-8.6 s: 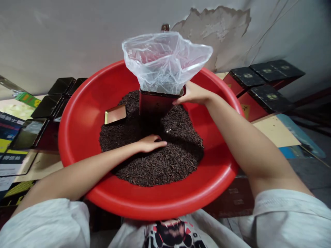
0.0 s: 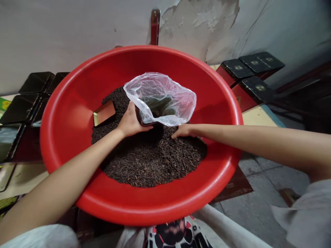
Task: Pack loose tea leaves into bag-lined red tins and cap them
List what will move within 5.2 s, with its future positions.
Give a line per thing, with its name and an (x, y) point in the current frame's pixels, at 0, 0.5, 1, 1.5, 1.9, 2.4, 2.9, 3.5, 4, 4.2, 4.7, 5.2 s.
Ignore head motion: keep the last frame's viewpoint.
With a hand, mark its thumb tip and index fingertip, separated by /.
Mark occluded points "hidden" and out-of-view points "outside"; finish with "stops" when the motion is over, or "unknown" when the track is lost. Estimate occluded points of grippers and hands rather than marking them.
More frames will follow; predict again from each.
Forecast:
handful of dark tea leaves: hidden (202, 89) (174, 57) (157, 79) hidden hidden hidden hidden (154, 138) (154, 147) (167, 137) (178, 65)
right hand: (170, 139)/(172, 136) (190, 81)/(191, 86) (153, 45)/(158, 50) (153, 101)/(153, 84) (156, 71)/(154, 74) (163, 148)/(167, 128) (168, 146)/(166, 141) unknown

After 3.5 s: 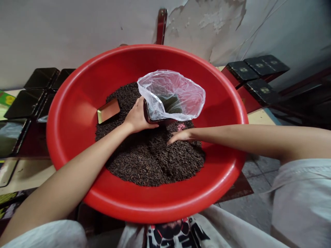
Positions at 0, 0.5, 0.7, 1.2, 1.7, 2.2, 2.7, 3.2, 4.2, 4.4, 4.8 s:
handful of dark tea leaves: hidden (160, 136) (159, 146) (178, 134) (192, 63) (170, 87) hidden hidden (158, 139) (168, 132) (190, 124)

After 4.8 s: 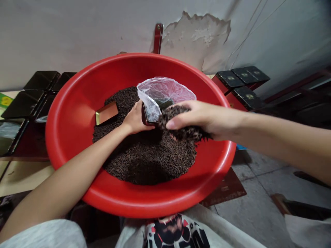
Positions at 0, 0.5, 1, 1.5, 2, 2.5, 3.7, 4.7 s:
handful of dark tea leaves: (181, 122) (170, 75) (165, 93) hidden hidden hidden (188, 122) hidden
right hand: (164, 128)/(165, 126) (162, 89)/(164, 80) (159, 98)/(157, 92) (161, 97)/(161, 96) (153, 132)/(151, 134) (122, 163)/(120, 132) (169, 132)/(171, 128) (162, 79)/(160, 74)

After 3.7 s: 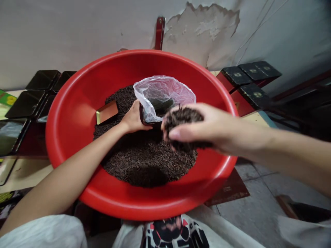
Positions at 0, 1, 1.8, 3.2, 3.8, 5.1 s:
handful of dark tea leaves: (185, 127) hidden hidden hidden hidden (141, 142)
right hand: (165, 137)/(167, 132) (160, 79)/(158, 74) (146, 156)/(154, 140) (144, 169)/(144, 142) (140, 161)/(140, 151) (136, 154)/(135, 148)

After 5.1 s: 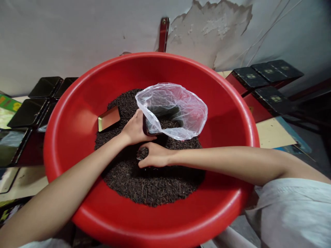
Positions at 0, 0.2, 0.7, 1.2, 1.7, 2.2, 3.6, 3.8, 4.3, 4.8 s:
handful of dark tea leaves: (143, 153) (143, 153) (144, 153) (155, 162) (200, 90) (184, 73) hidden hidden (133, 174) (179, 100)
right hand: (139, 167)/(137, 160) (138, 168)/(140, 162) (140, 166)/(141, 160) (138, 164)/(140, 166) (197, 69)/(189, 72) (161, 86)/(170, 69) (131, 182)/(128, 151) (133, 201)/(126, 162) (134, 194)/(134, 182) (161, 116)/(162, 119)

